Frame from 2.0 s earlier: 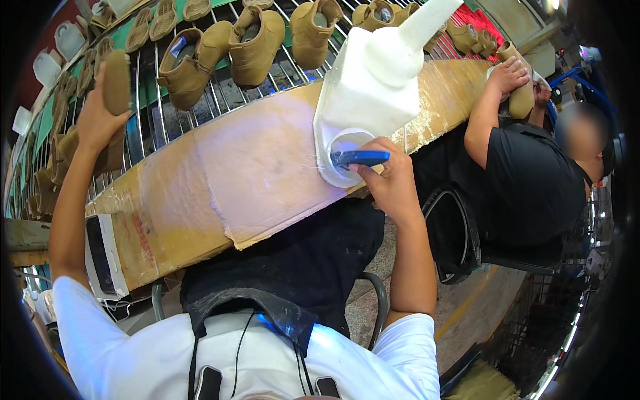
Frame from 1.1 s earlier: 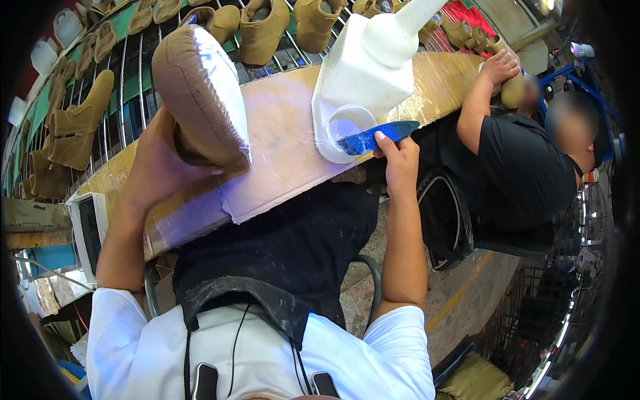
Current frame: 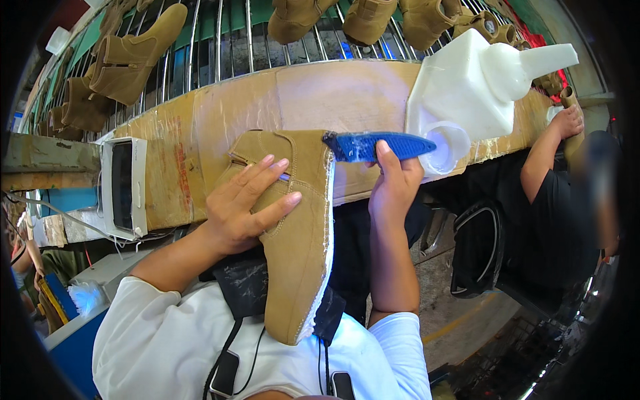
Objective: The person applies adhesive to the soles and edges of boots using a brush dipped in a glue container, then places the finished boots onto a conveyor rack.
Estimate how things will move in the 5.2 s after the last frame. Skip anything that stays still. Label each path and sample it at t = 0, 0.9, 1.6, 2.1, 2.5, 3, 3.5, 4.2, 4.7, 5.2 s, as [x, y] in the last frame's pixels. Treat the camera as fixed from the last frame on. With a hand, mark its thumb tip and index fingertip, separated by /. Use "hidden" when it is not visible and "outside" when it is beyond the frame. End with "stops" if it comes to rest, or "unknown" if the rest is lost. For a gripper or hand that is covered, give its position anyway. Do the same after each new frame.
blue glue brush: [380, 147] [386, 218] [409, 283] [437, 268] [461, 308] [456, 258] [498, 282] [524, 204] [455, 169] [462, 146]
tan suede boot: [292, 220] [290, 221] [298, 221] [311, 225] [331, 217] [335, 212] [368, 198] [377, 115] [304, 179] [331, 206]
left hand: [284, 210]/[299, 194] [284, 208]/[300, 195] [288, 205]/[313, 188] [293, 201]/[333, 185] [297, 194]/[330, 158] [303, 194]/[334, 146] [320, 185]/[358, 123] [323, 148]/[360, 71] [289, 201]/[288, 113] [299, 258]/[328, 152]
right hand: [382, 145]/[380, 144] [384, 232]/[381, 210] [408, 294]/[411, 258] [441, 291]/[444, 251] [472, 323]/[478, 295] [474, 286]/[456, 243] [503, 326]/[501, 276] [529, 215]/[528, 199] [452, 174]/[460, 163] [479, 152]/[472, 138]

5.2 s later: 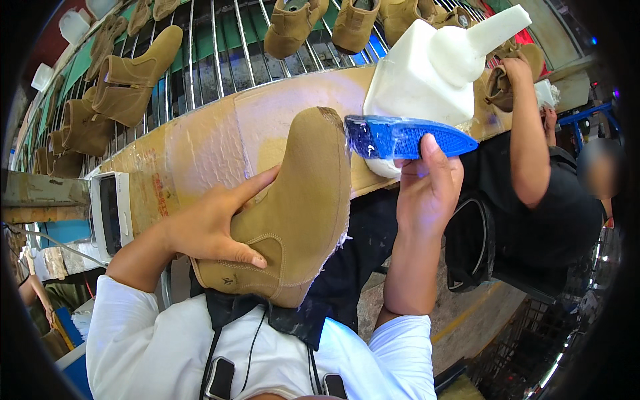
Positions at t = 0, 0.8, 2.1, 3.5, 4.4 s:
blue glue brush: [410, 138] [400, 253] [452, 185] [402, 287] [404, 293]
tan suede boot: [288, 215] [284, 216] [263, 211] [259, 213] [251, 213]
left hand: [264, 267]/[281, 165] [263, 266]/[277, 156] [245, 209]/[257, 148] [224, 156]/[255, 147] [213, 153]/[255, 149]
right hand: [428, 141]/[421, 129] [407, 285]/[407, 241] [448, 186]/[453, 179] [389, 301]/[409, 275] [392, 317]/[420, 284]

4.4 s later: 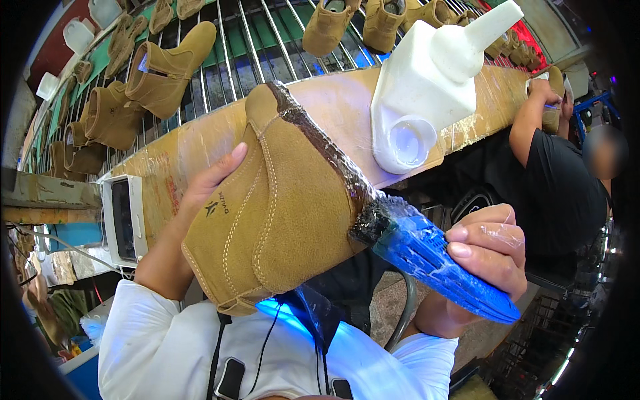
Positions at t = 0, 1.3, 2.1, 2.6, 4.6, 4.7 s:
blue glue brush: [436, 258] [416, 173] [441, 192] [466, 209] [410, 139] [412, 141]
tan suede boot: [278, 205] [247, 199] [177, 136] [257, 38] [269, 40] [269, 40]
tan suede boot: [112, 118] [112, 118] [112, 118] [112, 118] [112, 82] [108, 82]
left hand: [242, 146]/[280, 144] [313, 230]/[297, 152] [177, 102]/[209, 102] [273, 43]/[269, 27] [128, 108]/[93, 69] [125, 111]/[88, 76]
right hand: [426, 284]/[450, 246] [457, 184]/[432, 176] [438, 207]/[441, 192] [475, 220]/[473, 208] [409, 150]/[417, 146] [410, 149]/[417, 145]

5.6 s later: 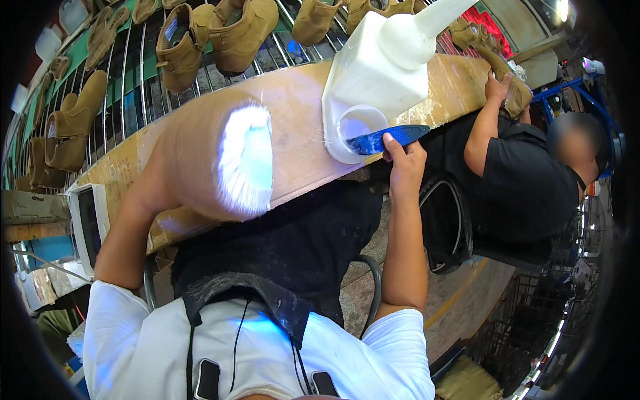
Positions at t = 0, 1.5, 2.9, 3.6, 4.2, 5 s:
blue glue brush: [386, 139] [310, 184] [331, 224] [360, 243] [328, 271] [410, 250]
tan suede boot: [215, 155] [232, 225] [234, 226] [246, 223] [258, 218] [286, 209]
left hand: [215, 186]/[213, 126] [229, 216]/[237, 206] [235, 218]/[243, 196] [233, 208]/[251, 178] [235, 202]/[246, 162] [249, 193]/[268, 138]
right hand: [389, 135]/[389, 138] [306, 186]/[307, 179] [324, 241]/[328, 217] [362, 261]/[362, 226] [323, 275]/[349, 263] [426, 282]/[420, 231]

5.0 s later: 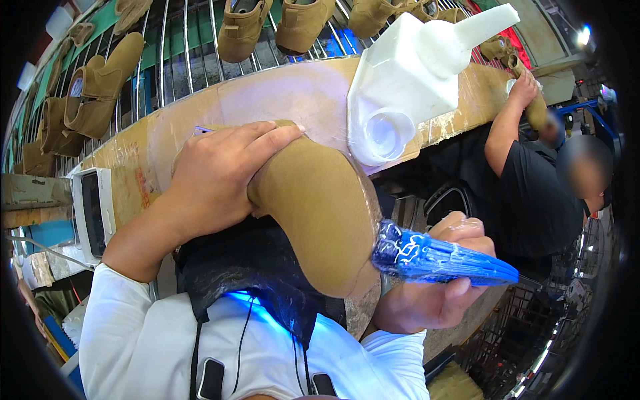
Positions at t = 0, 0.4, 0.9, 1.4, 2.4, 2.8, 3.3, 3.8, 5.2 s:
blue glue brush: [445, 260] [466, 245] [468, 177] [407, 158] [388, 194] [377, 240] [358, 270] [360, 244] [419, 123]
tan suede boot: [315, 208] [331, 170] [276, 111] [244, 186] [249, 196] [250, 195] [232, 195] [236, 195] [243, 223]
left hand: [273, 188]/[301, 131] [280, 170]/[304, 106] [246, 160]/[253, 92] [239, 208]/[238, 136] [243, 250]/[246, 145] [238, 241]/[247, 132] [217, 206]/[239, 130] [226, 211]/[238, 133] [230, 252]/[242, 164]
right hand: [461, 292]/[453, 242] [449, 285]/[480, 235] [467, 183]/[471, 169] [402, 161]/[407, 152] [400, 213]/[396, 185] [371, 269]/[381, 230] [342, 284]/[362, 253] [336, 251]/[357, 224] [412, 132]/[422, 122]

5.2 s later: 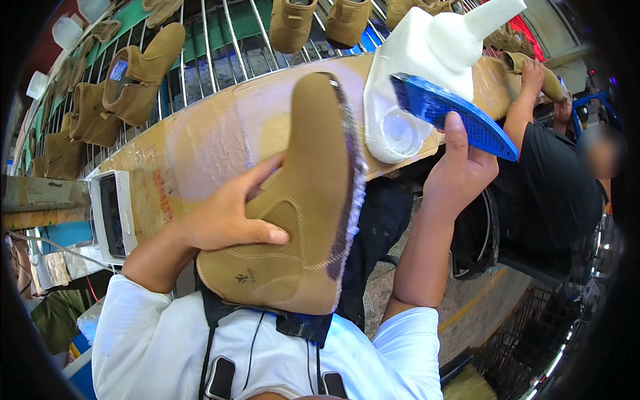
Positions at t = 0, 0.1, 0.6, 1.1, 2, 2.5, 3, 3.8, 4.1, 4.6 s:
blue glue brush: [453, 115] [464, 136] [426, 163] [372, 192] [389, 265] [383, 256] [370, 219] [279, 243] [282, 142] [410, 193]
tan suede boot: [295, 212] [274, 204] [252, 192] [250, 196] [235, 207] [215, 208] [200, 206] [206, 193] [222, 203] [180, 62]
left hand: [286, 238]/[288, 157] [263, 215]/[262, 149] [233, 155]/[252, 138] [233, 161]/[253, 141] [197, 136]/[238, 135] [221, 143]/[276, 138] [196, 158]/[253, 145] [202, 176]/[234, 173] [201, 174]/[230, 171] [171, 31]/[193, 35]
right hand: [448, 123]/[455, 114] [453, 137]/[458, 131] [419, 163]/[421, 157] [372, 204]/[373, 181] [380, 293]/[407, 252] [378, 277]/[402, 244] [376, 231]/[381, 189] [311, 257]/[299, 214] [295, 175]/[296, 136] [440, 224]/[422, 198]

